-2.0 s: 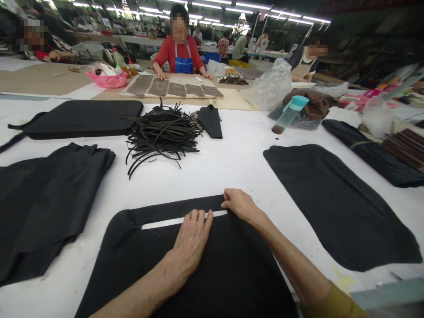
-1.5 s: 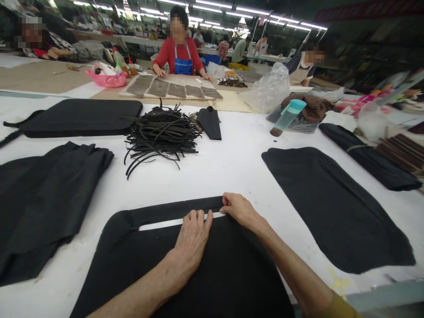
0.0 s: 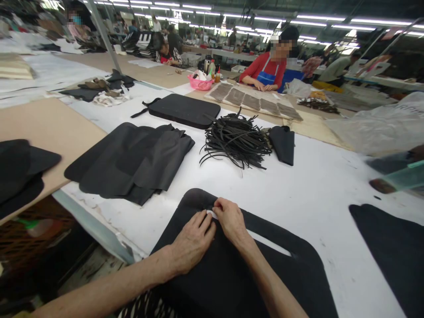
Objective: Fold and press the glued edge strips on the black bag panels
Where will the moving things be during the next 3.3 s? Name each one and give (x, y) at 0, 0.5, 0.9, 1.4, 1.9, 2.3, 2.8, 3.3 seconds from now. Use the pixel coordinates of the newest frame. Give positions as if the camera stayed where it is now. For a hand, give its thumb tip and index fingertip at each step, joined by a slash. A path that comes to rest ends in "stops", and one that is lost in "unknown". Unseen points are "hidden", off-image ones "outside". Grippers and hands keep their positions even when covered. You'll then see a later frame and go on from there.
black slotted bag panel: (235, 269) (235, 269) (236, 273) (234, 272) (234, 272) (232, 274) (233, 274) (229, 276)
left hand: (210, 237)/(215, 224) (210, 238)/(215, 224) (210, 238)/(216, 227) (202, 223)/(212, 217) (201, 229)/(217, 218) (201, 210)/(210, 206) (219, 259)/(229, 223) (201, 239)/(211, 208)
right hand: (217, 208)/(215, 211) (212, 209)/(215, 210) (211, 208)/(217, 204) (243, 219)/(238, 217) (245, 240)/(235, 224) (244, 238)/(235, 224) (228, 255)/(233, 226) (268, 280)/(275, 246)

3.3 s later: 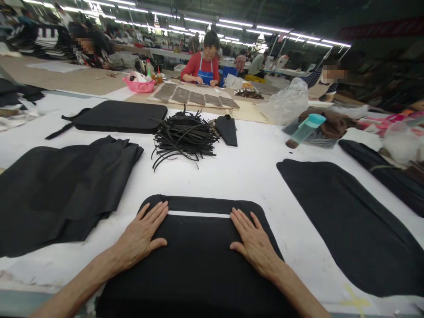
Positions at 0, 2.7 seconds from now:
black slotted bag panel: (197, 261) (315, 208)
left hand: (166, 241)/(170, 208) (320, 233)/(334, 227)
right hand: (231, 246)/(231, 216) outside

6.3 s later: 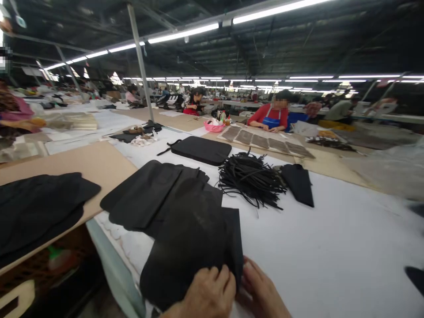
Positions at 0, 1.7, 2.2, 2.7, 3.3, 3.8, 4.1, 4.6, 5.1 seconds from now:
black slotted bag panel: (192, 252) (269, 300) outside outside outside outside outside outside outside
left hand: (225, 285)/(232, 273) (266, 251)/(273, 254) unknown
right hand: (249, 261)/(238, 258) (289, 278)/(273, 259) (366, 294)/(344, 290) outside outside outside outside outside (309, 316)/(302, 297)

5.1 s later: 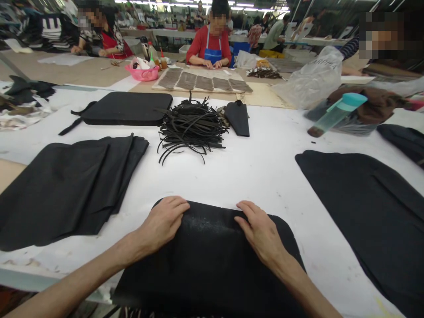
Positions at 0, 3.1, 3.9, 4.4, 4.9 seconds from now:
black slotted bag panel: (212, 261) (209, 226) (218, 248) (220, 248) (221, 244)
left hand: (179, 214)/(190, 211) (152, 210)/(160, 202) (171, 207)/(171, 195) (172, 202)/(172, 193) (170, 198)/(169, 193)
right hand: (239, 216)/(236, 207) (271, 206)/(265, 205) (279, 227)/(263, 206) (284, 231)/(268, 216) (285, 231)/(270, 220)

